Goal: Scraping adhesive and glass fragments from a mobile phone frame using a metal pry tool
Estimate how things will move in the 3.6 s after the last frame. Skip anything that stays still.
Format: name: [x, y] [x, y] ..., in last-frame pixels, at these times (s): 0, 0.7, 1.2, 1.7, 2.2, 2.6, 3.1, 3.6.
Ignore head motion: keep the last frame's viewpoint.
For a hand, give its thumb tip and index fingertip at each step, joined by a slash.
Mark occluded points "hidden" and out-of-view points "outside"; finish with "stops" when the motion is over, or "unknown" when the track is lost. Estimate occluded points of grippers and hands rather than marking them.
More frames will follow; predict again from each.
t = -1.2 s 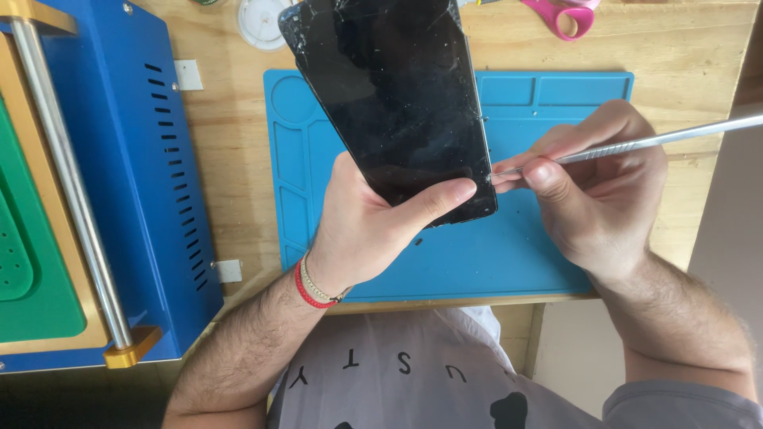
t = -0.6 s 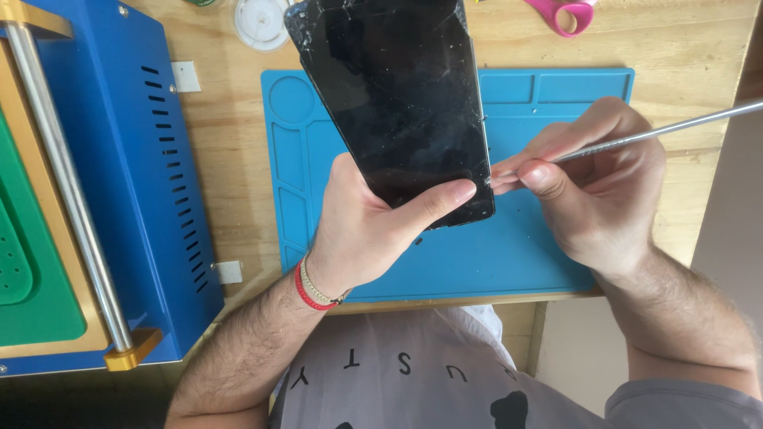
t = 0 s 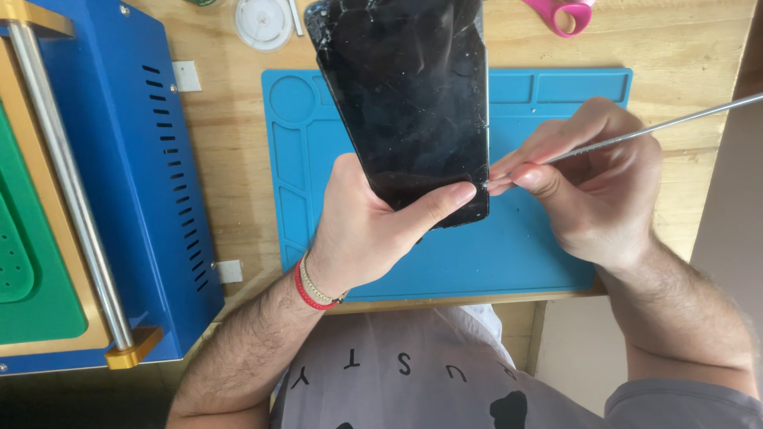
cracked black smartphone: [405, 105] [411, 107] [419, 108] [409, 106] [374, 103] [355, 101] [362, 103] [370, 107]
metal pry tool: [632, 136] [631, 127] [624, 135] [636, 121] [611, 116] [538, 141] [575, 128] [630, 80]
left hand: [472, 185]/[425, 219] [473, 189]/[415, 225] [472, 192]/[440, 215] [476, 186]/[409, 224] [455, 173]/[446, 168] [439, 162]/[432, 154] [446, 166]/[438, 145] [452, 171]/[448, 169]
right hand: [518, 173]/[522, 167] [520, 171]/[538, 163] [515, 179]/[519, 179] [527, 174]/[544, 162] [511, 126]/[516, 123] [485, 112]/[490, 115] [498, 106]/[502, 119] [540, 88]/[553, 81]

